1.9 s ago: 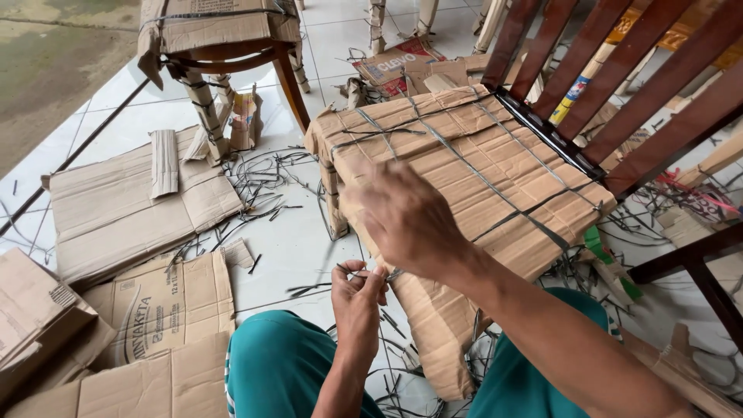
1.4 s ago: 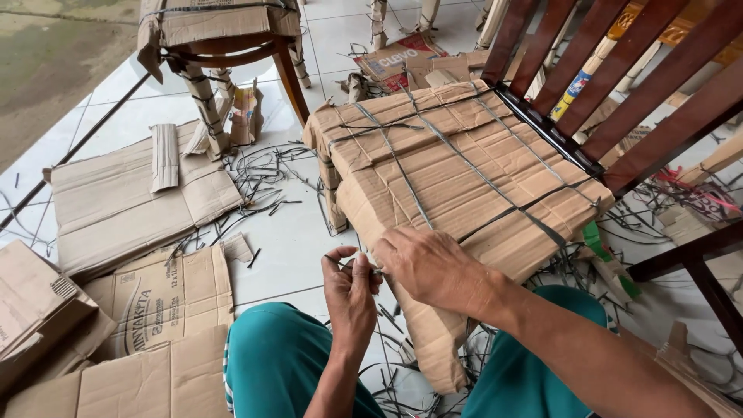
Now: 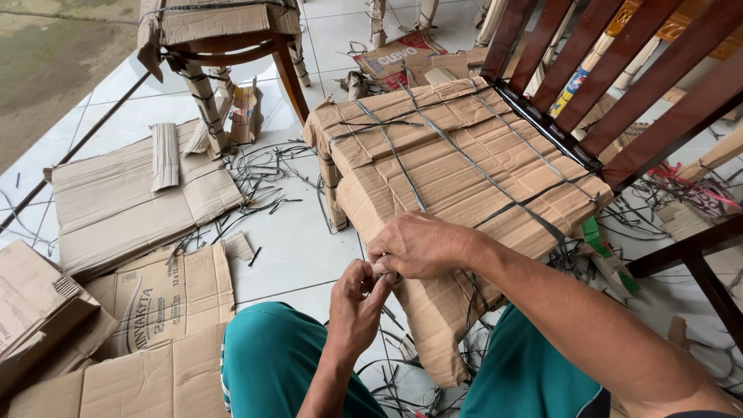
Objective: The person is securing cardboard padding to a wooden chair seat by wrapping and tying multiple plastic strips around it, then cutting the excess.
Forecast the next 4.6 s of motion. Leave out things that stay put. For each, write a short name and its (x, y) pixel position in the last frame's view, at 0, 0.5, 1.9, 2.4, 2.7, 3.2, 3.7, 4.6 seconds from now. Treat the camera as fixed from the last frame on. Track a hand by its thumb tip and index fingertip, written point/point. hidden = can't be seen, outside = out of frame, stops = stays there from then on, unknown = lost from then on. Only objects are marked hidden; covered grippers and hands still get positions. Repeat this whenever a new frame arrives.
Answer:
long black plastic strip: (378, 274) (372, 271) (405, 271) (341, 300) (319, 317) (391, 276) (390, 271) (374, 305)
left hand: (392, 272)/(375, 291) (361, 284)/(362, 298) (367, 257)/(370, 281) (399, 277)/(399, 285) (381, 267)/(384, 283) (379, 261)/(377, 286) (377, 274)/(382, 280) (394, 251)/(398, 267)
right hand: (379, 266)/(395, 268) (384, 249)/(395, 240) (398, 178)/(395, 189) (280, 333)/(282, 349) (243, 371)/(257, 387) (379, 357)/(368, 363) (385, 278)/(379, 279) (388, 306)/(379, 313)

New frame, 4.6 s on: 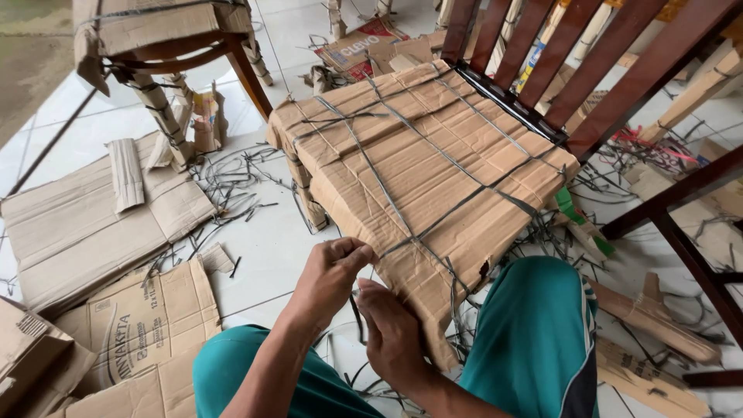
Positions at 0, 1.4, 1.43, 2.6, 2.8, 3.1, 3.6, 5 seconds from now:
long black plastic strip: (358, 304) (368, 262) (368, 262) (369, 263) (370, 261) (369, 260) (365, 263) (360, 249)
left hand: (372, 247)/(378, 263) (358, 262)/(363, 271) (357, 262)/(363, 269) (354, 258)/(356, 276) (356, 260)/(352, 276) (355, 259)/(354, 276) (357, 261)/(349, 277) (354, 253)/(369, 259)
right hand: (371, 303)/(363, 312) (380, 251)/(373, 255) (379, 252)/(375, 254) (384, 268)/(377, 255) (383, 265)/(379, 251) (395, 254)/(376, 249) (384, 262)/(382, 265) (380, 235)/(376, 237)

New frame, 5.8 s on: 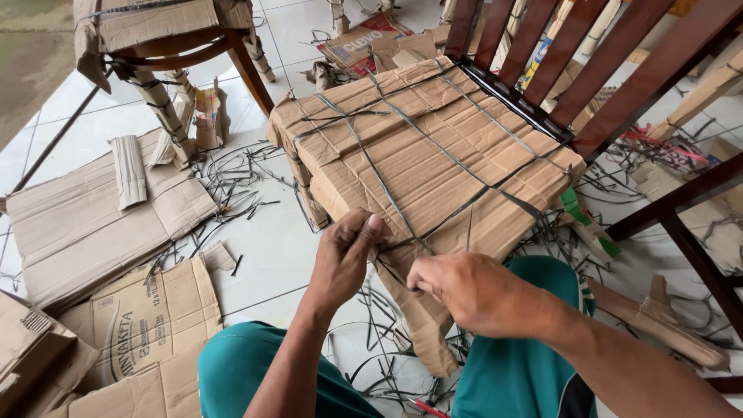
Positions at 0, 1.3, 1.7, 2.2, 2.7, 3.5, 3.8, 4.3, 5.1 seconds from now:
long black plastic strip: (392, 267) (379, 268) (362, 272) (379, 268) (373, 263) (374, 261) (375, 258) (370, 267) (366, 288)
left hand: (381, 218)/(392, 236) (368, 207)/(375, 240) (357, 272)/(354, 293) (381, 283)/(386, 290) (369, 269)/(366, 281) (362, 261)/(367, 275) (356, 263)/(361, 282) (348, 250)/(352, 275) (385, 259)/(378, 272)
right hand: (427, 278)/(423, 290) (364, 319)/(355, 321) (368, 326)/(365, 327) (400, 248)/(387, 253) (373, 250)/(377, 244) (378, 269)/(388, 261) (399, 240)/(403, 256) (392, 215)/(396, 237) (356, 315)/(358, 315)

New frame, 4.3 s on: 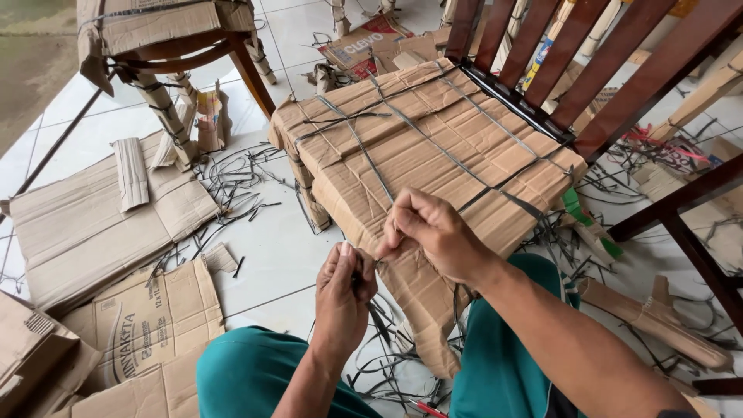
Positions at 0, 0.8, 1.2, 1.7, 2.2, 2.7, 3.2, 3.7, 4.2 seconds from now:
long black plastic strip: (371, 262) (367, 284) (386, 254) (385, 257) (379, 261) (377, 263) (376, 271) (369, 270) (363, 275)
red utility knife: (431, 410) (431, 410) (442, 411) (451, 413) (457, 413) (429, 410) (436, 398) (451, 381) (447, 377)
left hand: (350, 246)/(354, 271) (387, 255)/(380, 268) (384, 260)/(385, 268) (380, 262)/(384, 267) (374, 266)/(369, 278) (374, 267)/(371, 281) (367, 277)/(367, 289) (361, 275)/(357, 291) (356, 278)/(354, 295)
right hand: (394, 211)/(397, 233) (358, 311)/(360, 311) (384, 396)/(400, 390) (404, 417)/(418, 416) (407, 402)/(405, 406) (437, 417)/(448, 400) (456, 402)/(457, 399) (471, 407)/(474, 400) (457, 398)/(453, 383)

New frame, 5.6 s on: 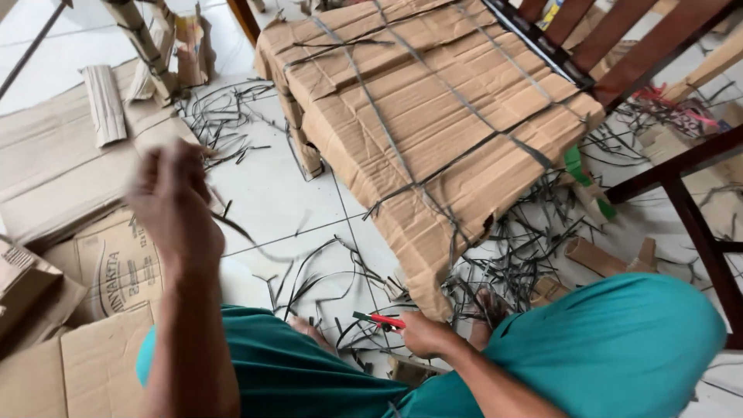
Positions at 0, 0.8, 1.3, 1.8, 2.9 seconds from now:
long black plastic strip: (238, 230) (203, 183) (215, 267) (399, 227) (330, 163)
red utility knife: (385, 320) (392, 343) (396, 356) stops
left hand: (183, 140)/(201, 162) (80, 114)/(97, 132) (25, 180)/(34, 171) (56, 180)/(46, 178) (229, 214)/(233, 214)
right hand: (408, 331)/(407, 335) (369, 329)/(376, 295) (389, 352)/(398, 377) (653, 230)/(636, 242) (561, 165)/(558, 177)

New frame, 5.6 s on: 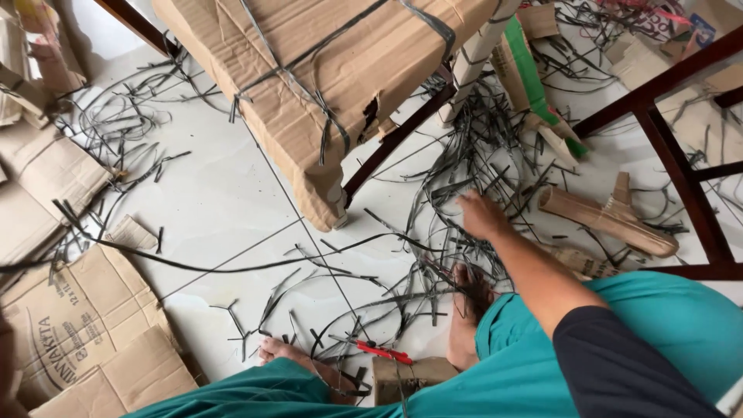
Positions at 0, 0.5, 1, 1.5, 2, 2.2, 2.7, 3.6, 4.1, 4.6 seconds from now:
long black plastic strip: hidden (212, 345) (374, 263) (254, 283) (202, 333) (194, 326) (186, 201) (327, 253) (324, 239) (346, 249)
dark grey plastic strip: hidden (455, 182) (374, 332) (311, 332) (354, 215) (355, 210) (321, 264) (343, 235) (331, 289) (345, 281)
right hand: (472, 213)/(457, 200) (487, 164)/(493, 180) (397, 336)/(373, 326) (453, 346)/(444, 357) (596, 145)/(579, 142) (684, 80)/(685, 55) (541, 123)/(527, 139) (327, 272)/(338, 296) (332, 275)/(336, 288) (350, 240)/(359, 247)

